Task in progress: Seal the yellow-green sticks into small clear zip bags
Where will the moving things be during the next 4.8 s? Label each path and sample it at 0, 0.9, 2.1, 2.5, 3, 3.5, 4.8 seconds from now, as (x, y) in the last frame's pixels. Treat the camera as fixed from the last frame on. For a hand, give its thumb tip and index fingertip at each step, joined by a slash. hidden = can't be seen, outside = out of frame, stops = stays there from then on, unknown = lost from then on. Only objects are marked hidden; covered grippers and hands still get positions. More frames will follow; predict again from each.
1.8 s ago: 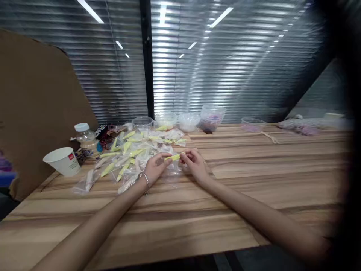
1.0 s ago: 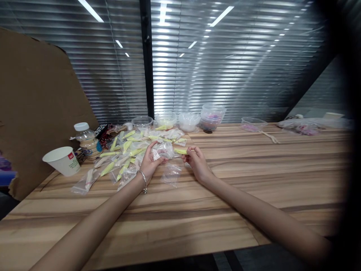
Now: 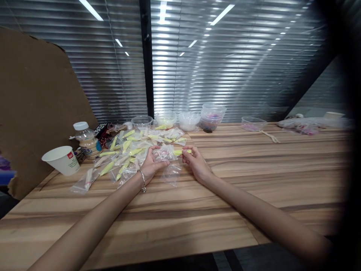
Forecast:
yellow-green stick: (180, 152) (171, 155) (165, 155) stops
right hand: (185, 151)/(185, 150) (182, 157)/(182, 155) (177, 161)/(175, 156) (178, 159)/(179, 157) (176, 162)/(179, 158) (177, 160)/(178, 161) (178, 161)/(177, 158)

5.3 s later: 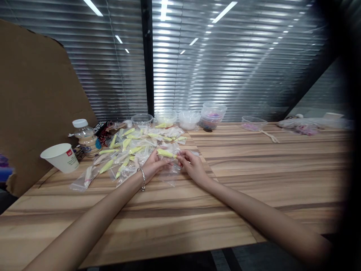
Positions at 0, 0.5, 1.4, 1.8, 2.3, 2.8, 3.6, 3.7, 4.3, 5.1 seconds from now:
yellow-green stick: (166, 153) (165, 155) (162, 156) (162, 157) (162, 157) (166, 153) (172, 164) (172, 165) (170, 172) (170, 172)
small clear zip bag: (167, 153) (167, 154) (168, 155) (168, 155) (167, 156) (167, 155) (173, 164) (173, 165) (171, 169) (171, 170)
left hand: (170, 160)/(167, 150) (165, 154)/(163, 147) (170, 160)/(165, 149) (169, 158)/(165, 149) (169, 158)/(166, 151) (164, 155)/(159, 153) (170, 157)/(169, 160) (171, 158)/(170, 160) (172, 159)/(173, 161) (173, 160)/(172, 161)
right hand: (179, 157)/(179, 158) (178, 160)/(178, 163) (175, 164)/(172, 163) (176, 163)/(172, 162) (177, 164)/(174, 165) (179, 159)/(178, 160) (182, 154)/(179, 151) (182, 155)/(179, 150) (179, 159)/(178, 154) (178, 160)/(177, 156)

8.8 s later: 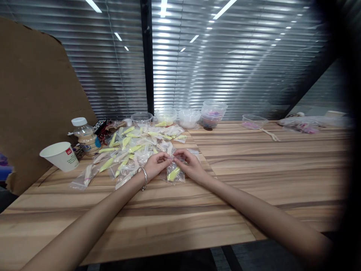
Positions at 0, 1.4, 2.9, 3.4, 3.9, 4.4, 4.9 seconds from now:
yellow-green stick: (174, 174) (170, 172) (176, 161) (173, 156) (167, 155) (168, 153) (166, 155)
small clear zip bag: (175, 171) (171, 169) (177, 160) (174, 157) (168, 155) stops
left hand: (173, 160)/(172, 160) (173, 159)/(171, 160) (174, 162)/(172, 161) (168, 154)/(166, 149) (162, 149)/(161, 147) (163, 149)/(164, 153) (161, 149)/(159, 155)
right hand: (177, 160)/(175, 155) (177, 159)/(175, 153) (183, 151)/(183, 146) (183, 151)/(183, 146) (177, 156)/(179, 159) (178, 155)/(180, 158) (175, 159)/(178, 167)

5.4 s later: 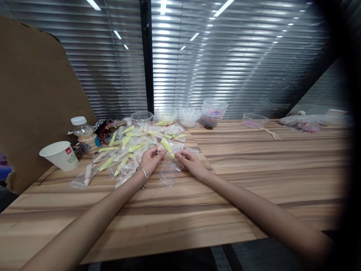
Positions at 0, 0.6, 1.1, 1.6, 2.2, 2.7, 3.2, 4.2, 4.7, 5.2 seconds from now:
yellow-green stick: (168, 147) (168, 147) (167, 148) (168, 147) (172, 143) (174, 142) (178, 146) (182, 152) (177, 147) (157, 139)
small clear zip bag: (170, 149) (172, 150) (172, 150) (172, 149) (173, 147) (173, 146) (176, 149) (180, 152) (176, 150) (160, 143)
left hand: (167, 150)/(164, 154) (173, 158)/(172, 159) (174, 159)/(171, 160) (172, 159)/(171, 156) (168, 156)/(164, 148) (165, 152)/(161, 145) (167, 153)/(165, 151) (173, 160)/(171, 155) (172, 158)/(170, 162) (160, 148)/(158, 153)
right hand: (177, 156)/(179, 162) (175, 161)/(177, 166) (176, 158)/(177, 160) (177, 155)/(178, 159) (179, 154)/(181, 162) (178, 156)/(179, 164) (176, 159)/(178, 167) (175, 161)/(180, 169) (176, 159)/(178, 166) (178, 155)/(180, 164)

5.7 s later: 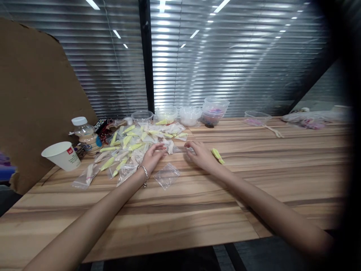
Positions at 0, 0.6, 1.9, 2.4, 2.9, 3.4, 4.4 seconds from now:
small clear zip bag: (167, 175) (171, 172) (176, 159) (182, 169) (180, 161) (184, 164) (170, 148)
small bunch of yellow-green sticks: (218, 156) hidden (194, 168) (190, 166) (187, 165) (187, 163) (187, 161)
left hand: (166, 151)/(164, 144) (178, 173)/(179, 159) (176, 168)/(178, 153) (179, 176)/(187, 161) (180, 173)/(179, 148) (179, 174)/(185, 158) (171, 156)/(166, 143)
right hand: (189, 151)/(187, 149) (210, 150)/(207, 146) (180, 159)/(174, 159) (179, 170)/(174, 168) (176, 162)/(175, 161) (177, 163)/(174, 157) (188, 147)/(180, 146)

